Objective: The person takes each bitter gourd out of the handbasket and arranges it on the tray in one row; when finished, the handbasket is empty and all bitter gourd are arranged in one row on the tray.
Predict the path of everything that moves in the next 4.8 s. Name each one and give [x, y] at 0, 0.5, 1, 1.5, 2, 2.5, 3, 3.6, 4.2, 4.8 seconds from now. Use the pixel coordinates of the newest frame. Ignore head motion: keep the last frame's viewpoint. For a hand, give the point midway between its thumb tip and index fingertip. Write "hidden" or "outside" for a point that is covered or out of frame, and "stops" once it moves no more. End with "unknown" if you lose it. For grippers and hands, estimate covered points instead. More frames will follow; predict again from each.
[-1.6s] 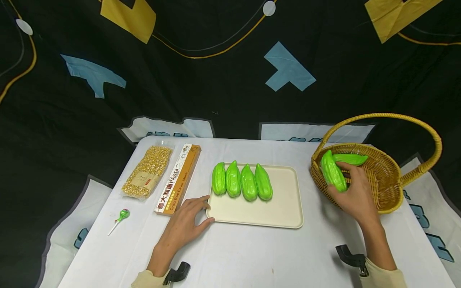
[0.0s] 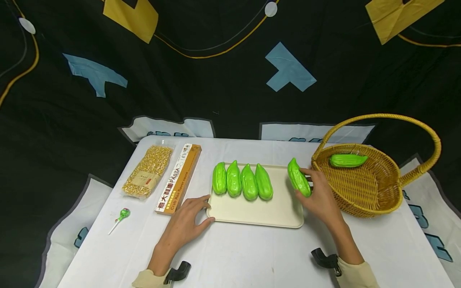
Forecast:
green bitter gourd: [299, 178] [289, 183] [284, 185] [281, 185] stops
right hand: [293, 180] [283, 185] [279, 185] [275, 185] [272, 184] [274, 183] [283, 178] [300, 168] [311, 163] [319, 161]

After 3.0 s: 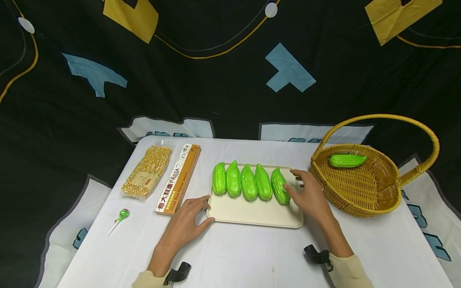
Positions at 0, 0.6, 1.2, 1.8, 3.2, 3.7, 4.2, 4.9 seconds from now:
right hand: [283, 178] [300, 168] [311, 163] [318, 161] [338, 158] [339, 156] [337, 156] [337, 163]

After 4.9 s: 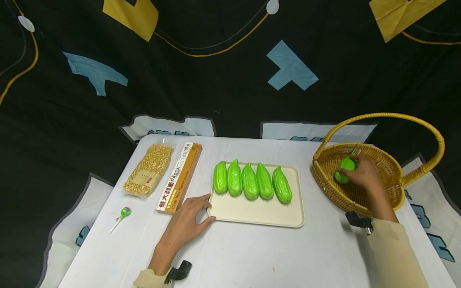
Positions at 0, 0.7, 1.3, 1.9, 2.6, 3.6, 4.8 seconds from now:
green bitter gourd: [346, 169] [346, 168] [347, 162] [344, 164] [331, 172] [313, 182] [297, 191]
right hand: [340, 163] [338, 163] [341, 156] [337, 159] [324, 168] [308, 179] [291, 186]

